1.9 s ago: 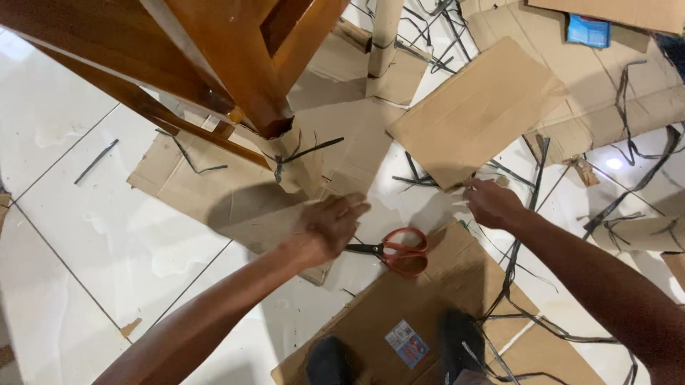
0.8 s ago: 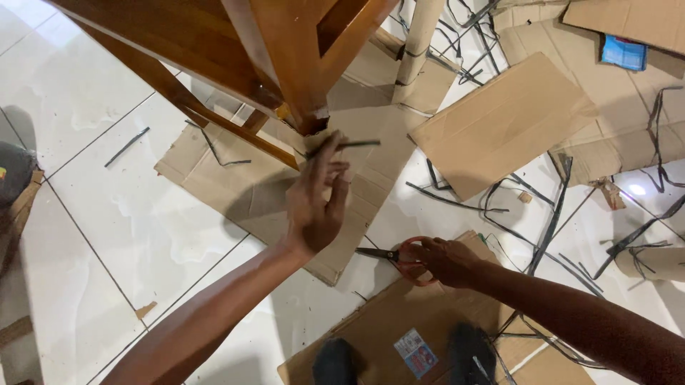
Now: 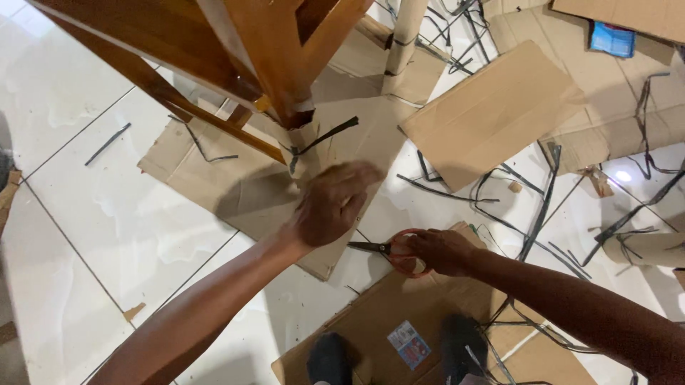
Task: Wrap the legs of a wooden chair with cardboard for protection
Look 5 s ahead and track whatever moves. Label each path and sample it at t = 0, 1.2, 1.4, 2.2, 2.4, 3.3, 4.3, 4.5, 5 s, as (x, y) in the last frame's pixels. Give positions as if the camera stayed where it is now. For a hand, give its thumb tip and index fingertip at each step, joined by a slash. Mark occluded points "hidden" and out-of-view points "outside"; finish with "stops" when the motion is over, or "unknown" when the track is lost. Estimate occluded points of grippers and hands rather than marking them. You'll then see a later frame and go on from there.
flat rectangular cardboard sheet: (488, 114) (488, 114) (488, 114) (488, 114) (488, 114) (511, 91) (520, 97) stops
short black raffia strip: (521, 178) (521, 178) (527, 172) (407, 227) (397, 244) (388, 208) (417, 238) (474, 262) (550, 349)
bent black raffia strip: (426, 174) (426, 174) (426, 174) (426, 174) (426, 174) (426, 174) (475, 191) (503, 203) (513, 251)
left hand: (366, 186)/(386, 171) (365, 237)/(370, 240) (367, 239)/(372, 240) (415, 252)/(412, 261) (395, 226)/(399, 241) (387, 224)/(386, 229) (422, 245)/(416, 258) (476, 279)/(466, 289) (519, 256)/(531, 233)
right hand: (432, 258)/(408, 239) (522, 201)/(524, 197) (525, 194)/(530, 182) (421, 273)/(418, 272) (417, 274)/(417, 274) (465, 189)/(467, 165) (476, 192)/(474, 195) (501, 205)/(500, 206) (507, 261)/(501, 256)

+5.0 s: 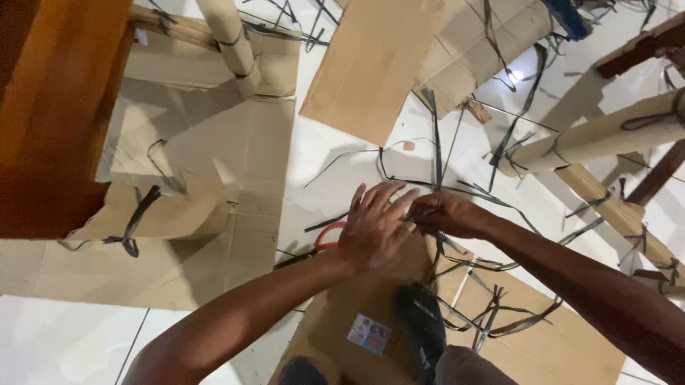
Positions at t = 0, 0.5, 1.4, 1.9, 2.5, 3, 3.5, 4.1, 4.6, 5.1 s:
bent black raffia strip: (410, 217) (360, 214) (305, 233) (304, 230) (286, 246) (273, 238) (268, 232) (264, 231) (195, 219) (238, 222)
thin split black raffia strand: hidden hidden hidden hidden hidden hidden hidden hidden (352, 187) (315, 169)
left hand: (414, 223)/(419, 194) (339, 217)/(330, 224) (320, 248)/(317, 245) (323, 259)/(319, 254) (312, 270)/(308, 265) (308, 271)/(301, 263) (287, 229)/(287, 223) (280, 231)/(285, 229) (220, 215)/(221, 216) (264, 220)/(265, 222)
right hand: (415, 223)/(409, 219) (396, 202)/(398, 202) (350, 189)/(352, 191) (321, 218)/(324, 220) (303, 221)/(309, 231) (296, 225)/(298, 230) (299, 223)/(295, 229) (299, 227)/(294, 227) (361, 176)/(367, 175) (273, 204)/(277, 206)

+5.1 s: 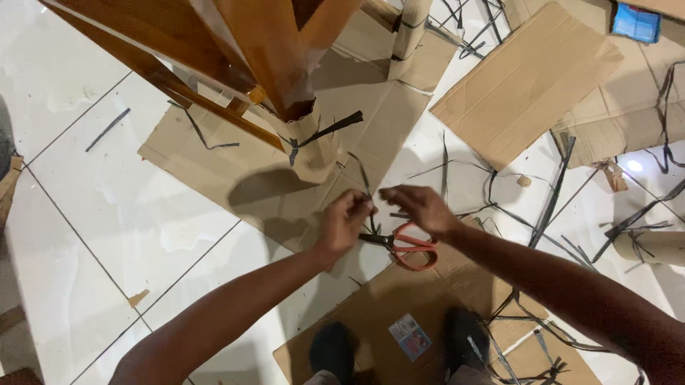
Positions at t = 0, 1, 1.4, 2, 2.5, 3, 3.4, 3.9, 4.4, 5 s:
bent black raffia strip: (368, 195) (333, 174) (323, 175) (309, 176) (308, 173) (312, 183) (324, 182) (319, 180) (319, 185) (313, 187)
left hand: (370, 202)/(369, 204) (332, 170)/(307, 138) (338, 170)/(310, 141) (316, 181)/(302, 136) (299, 146)/(307, 139) (292, 182)/(300, 183) (308, 180)/(310, 183) (309, 176)/(310, 186) (313, 179)/(317, 190) (306, 181)/(312, 195)
right hand: (386, 192)/(383, 195) (335, 149)/(331, 158) (330, 169)/(321, 155) (310, 175)/(308, 145) (313, 173)/(312, 152) (324, 179)/(331, 154) (340, 188)/(334, 180) (332, 204)/(334, 199) (327, 215)/(327, 217) (319, 214)/(319, 213)

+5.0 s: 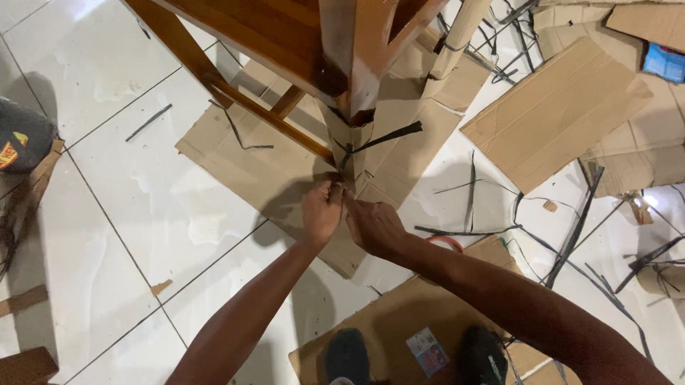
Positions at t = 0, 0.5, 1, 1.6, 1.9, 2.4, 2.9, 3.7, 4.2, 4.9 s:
bent black raffia strip: (345, 188) (348, 194) (363, 195) (364, 193) (375, 194) (376, 194) (374, 194) (362, 195) (360, 196) (358, 191)
left hand: (337, 183)/(341, 197) (331, 201)/(338, 203) (362, 211)/(367, 211) (369, 204)/(377, 203) (380, 204)/(387, 209) (377, 201)/(380, 208) (377, 201)/(380, 210) (369, 205)/(369, 205) (357, 205)/(361, 208) (352, 194)/(346, 197)
right hand: (350, 213)/(349, 213) (363, 199)/(362, 196) (370, 192)/(371, 186) (380, 210)/(373, 200) (390, 212)/(391, 212) (385, 219)/(386, 216) (391, 237)/(392, 232) (369, 201)/(365, 196) (368, 199)/(369, 205) (366, 198)/(367, 202)

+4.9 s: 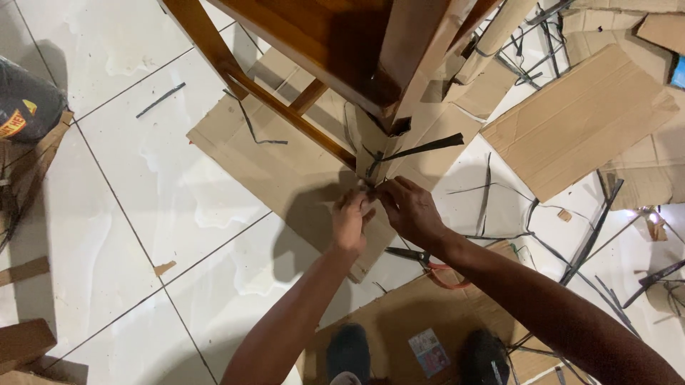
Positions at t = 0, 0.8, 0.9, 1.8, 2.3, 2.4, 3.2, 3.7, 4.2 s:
left hand: (363, 190)/(355, 191) (368, 191)/(366, 188) (371, 193)/(369, 188) (350, 182)/(352, 191) (351, 183)/(350, 188) (354, 181)/(350, 183) (367, 196)/(372, 198) (363, 195)/(367, 199) (368, 192)/(373, 196)
right hand: (381, 196)/(381, 201) (385, 193)/(382, 197) (385, 192)/(383, 197) (394, 182)/(392, 181) (383, 200)/(383, 203) (382, 202)/(382, 203) (389, 180)/(384, 179) (389, 196)/(381, 194) (383, 197)/(377, 190)

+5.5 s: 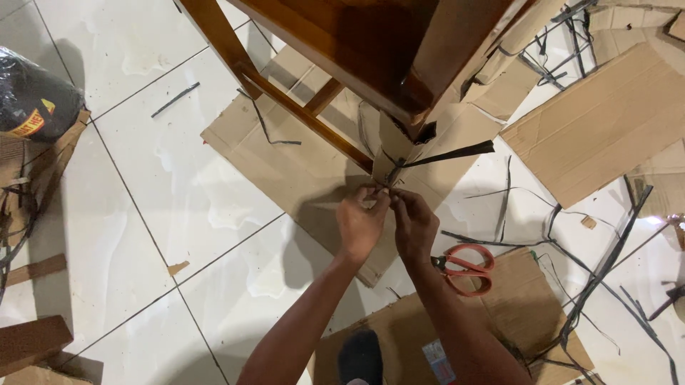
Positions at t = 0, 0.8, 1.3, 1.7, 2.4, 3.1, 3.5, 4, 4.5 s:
thin split black raffia strand: (506, 198) (506, 198) (506, 198) (506, 198) (506, 198) (506, 198) (506, 198) (506, 198) (490, 220)
left hand: (383, 190)/(379, 190) (384, 188)/(380, 191) (383, 191)/(384, 193) (383, 195)/(382, 192) (381, 191)/(379, 193) (376, 189)/(376, 192) (377, 188)/(375, 191) (367, 209)/(369, 206) (395, 233)/(394, 231)
right hand: (395, 196)/(396, 194) (392, 194)/(390, 192) (391, 194)/(389, 193) (391, 194)/(388, 193) (388, 198)/(390, 196) (397, 206)/(401, 208) (388, 212)/(392, 214) (442, 215)/(445, 215) (484, 224)/(486, 226)

